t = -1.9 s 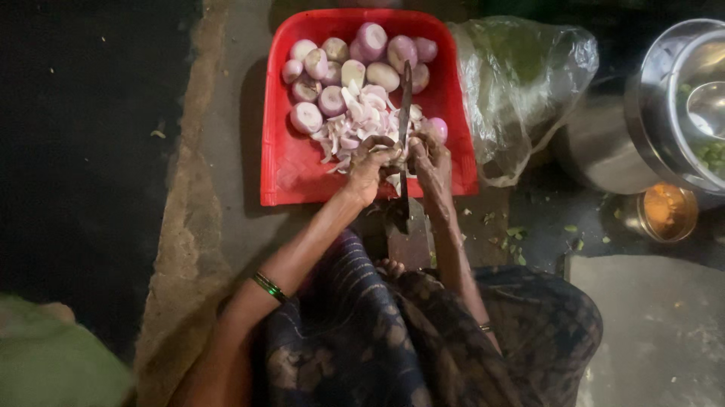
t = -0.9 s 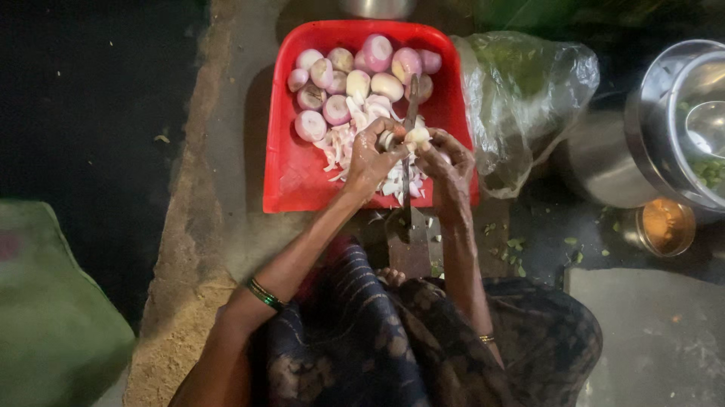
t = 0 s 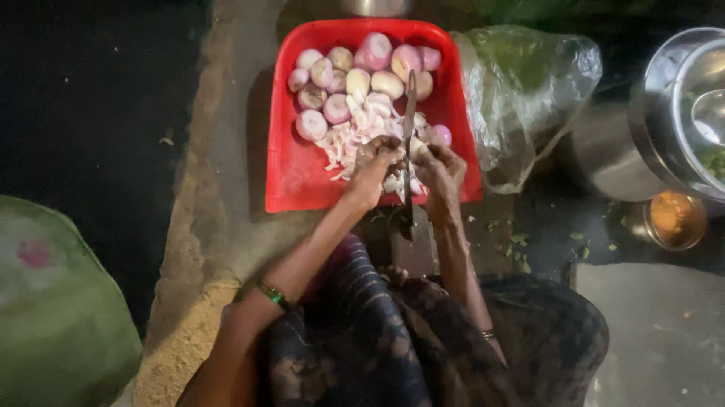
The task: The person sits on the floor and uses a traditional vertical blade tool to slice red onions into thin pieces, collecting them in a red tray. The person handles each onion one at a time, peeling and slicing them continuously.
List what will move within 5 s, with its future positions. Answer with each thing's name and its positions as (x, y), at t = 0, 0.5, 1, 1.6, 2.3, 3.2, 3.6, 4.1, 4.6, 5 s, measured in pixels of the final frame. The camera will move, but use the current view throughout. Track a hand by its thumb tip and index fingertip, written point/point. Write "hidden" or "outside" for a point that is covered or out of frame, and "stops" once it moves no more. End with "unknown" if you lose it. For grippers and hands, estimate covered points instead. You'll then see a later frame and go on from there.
pale peeled onion piece: (415, 148) (413, 131) (413, 137) (417, 134) (415, 129) (415, 137) (415, 125) (413, 126) (412, 124) (404, 139)
left hand: (403, 148)/(402, 141) (411, 136)/(408, 130) (408, 143)/(408, 137) (394, 126)/(385, 107) (412, 133)/(409, 128) (389, 135)/(396, 132) (410, 132)/(406, 123) (408, 134)/(405, 126) (406, 133)/(404, 127) (392, 135)/(394, 126)
right hand: (419, 147)/(417, 142) (423, 132)/(424, 120) (422, 139)/(424, 132) (422, 140)/(425, 127) (418, 131)/(418, 123) (422, 140)/(420, 131) (422, 127)/(423, 115) (423, 129)/(420, 122) (420, 126)/(419, 119) (414, 135)/(411, 131)

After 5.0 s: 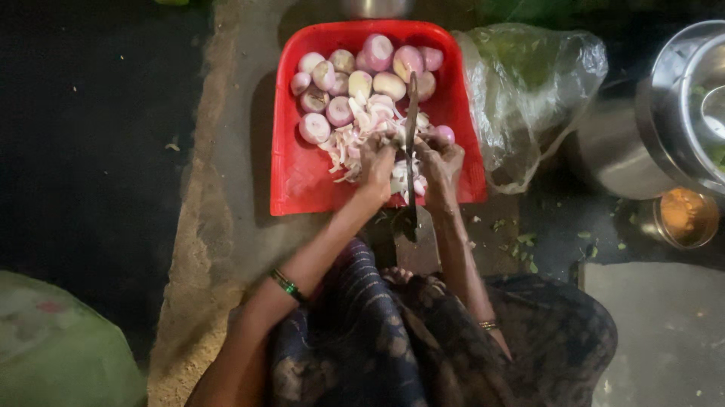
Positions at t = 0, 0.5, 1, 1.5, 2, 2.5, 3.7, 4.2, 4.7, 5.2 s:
pink peeled onion half: hidden (440, 144) (430, 134) (432, 139) (430, 132) (421, 148) stops
left hand: (396, 139)/(398, 130) (394, 129)/(396, 125) (419, 152)/(418, 137) (418, 151)/(415, 140) (417, 139)/(412, 128) (405, 152)/(405, 147) (404, 152)/(408, 144) (405, 152)/(403, 142) (400, 148)/(407, 143) (408, 150)/(408, 137)
right hand: (417, 139)/(415, 135) (461, 126)/(447, 116) (450, 138)/(440, 113) (428, 152)/(437, 113) (433, 134)/(428, 111) (428, 147)/(421, 137) (432, 149)/(427, 131) (423, 144)/(418, 132) (433, 146)/(426, 130) (424, 146)/(422, 131)

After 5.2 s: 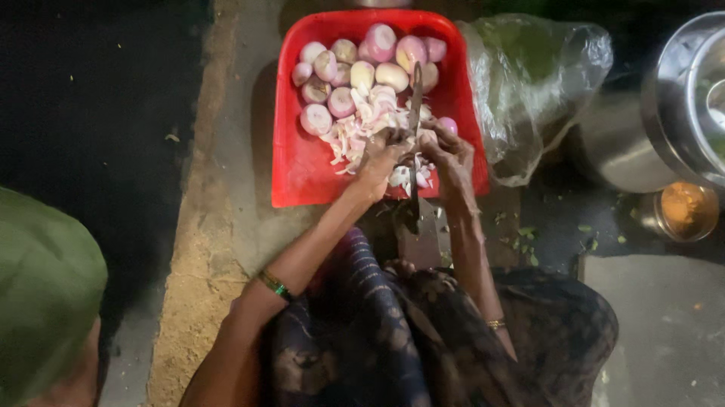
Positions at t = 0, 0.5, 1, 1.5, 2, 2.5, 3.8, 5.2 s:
pink peeled onion half: (421, 139) (426, 135) (422, 134) (414, 153) hidden hidden hidden hidden
left hand: (411, 142)/(411, 130) (411, 142)/(411, 129) (415, 143)/(412, 131) (406, 153)/(407, 148) (400, 97)/(405, 92) (382, 124)/(389, 131) (411, 139)/(410, 126) (415, 146)/(410, 130)
right hand: (427, 139)/(425, 123) (441, 142)/(434, 121) (429, 133)/(424, 118) (422, 148)/(420, 142) (435, 156)/(431, 150) (417, 157)/(411, 151) (426, 143)/(427, 115) (425, 137)/(418, 123)

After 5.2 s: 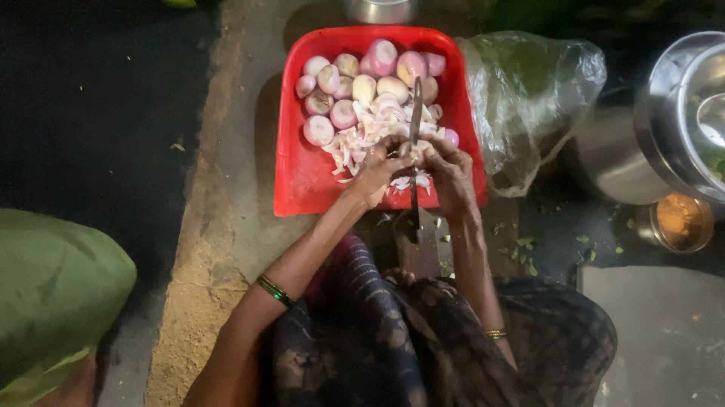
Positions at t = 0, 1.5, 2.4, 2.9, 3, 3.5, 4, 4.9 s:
pink peeled onion half: (419, 151) (435, 147) (425, 142) (422, 142) (421, 142) (406, 144) (406, 150) (426, 137)
left hand: (415, 157)/(410, 142) (413, 156)/(411, 146) (412, 148)/(410, 143) (407, 144)/(410, 136) (402, 142)/(408, 134) (395, 139)/(403, 132) (393, 148)/(397, 139) (411, 142)/(409, 138)
right hand: (425, 148)/(418, 135) (459, 135)/(442, 137) (442, 138)/(439, 135) (425, 152)/(433, 125) (424, 151)/(431, 125) (407, 155)/(422, 134) (451, 195)/(454, 178) (429, 139)/(428, 120)

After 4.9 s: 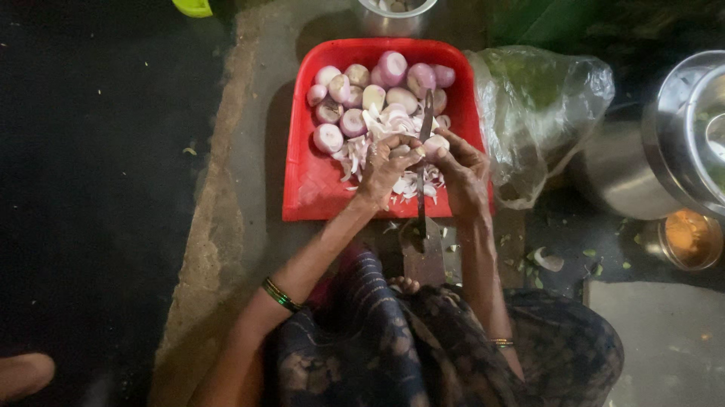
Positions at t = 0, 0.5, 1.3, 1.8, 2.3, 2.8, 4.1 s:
pink peeled onion half: (435, 148) (432, 158) (429, 163) (426, 159) (428, 152) (427, 159) (424, 165)
right hand: (438, 150)/(438, 132) (438, 161)/(437, 139) (435, 164)/(430, 146) (433, 155)/(427, 142) (438, 154)/(434, 135) (434, 158)/(431, 143) (430, 162)/(427, 152)

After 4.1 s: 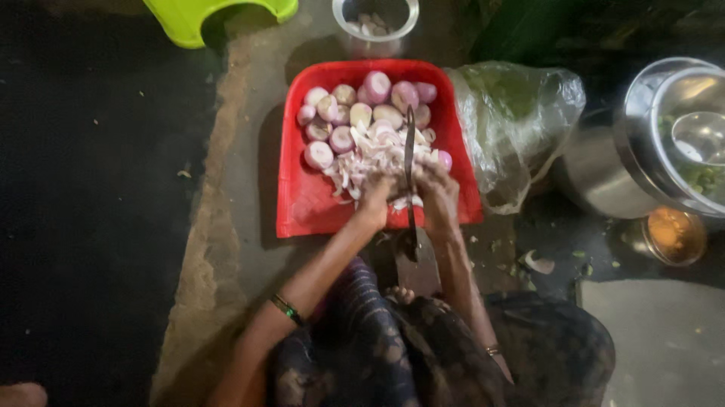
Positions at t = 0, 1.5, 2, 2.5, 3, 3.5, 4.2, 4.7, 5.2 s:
pink peeled onion half: (412, 176) (407, 163) (404, 174) (401, 150) (402, 150) (403, 153) hidden hidden hidden
whole peeled red onion: (318, 155) (318, 155) (318, 155) (318, 155) (318, 155) (318, 155) (318, 155) (318, 145) (319, 138)
left hand: (399, 175)/(403, 172) (410, 165)/(407, 160) (399, 171)/(401, 168) (402, 155)/(403, 144) (404, 156)/(404, 152) (403, 155)/(403, 152) (392, 139)/(392, 126) (323, 158)/(320, 130) (331, 156)/(317, 122)
right hand: (418, 174)/(414, 164) (416, 159)/(414, 148) (410, 166)/(404, 159) (409, 150)/(409, 137) (411, 150)/(408, 143) (412, 151)/(410, 147) (420, 163)/(420, 151) (425, 160)/(421, 153) (430, 156)/(425, 152)

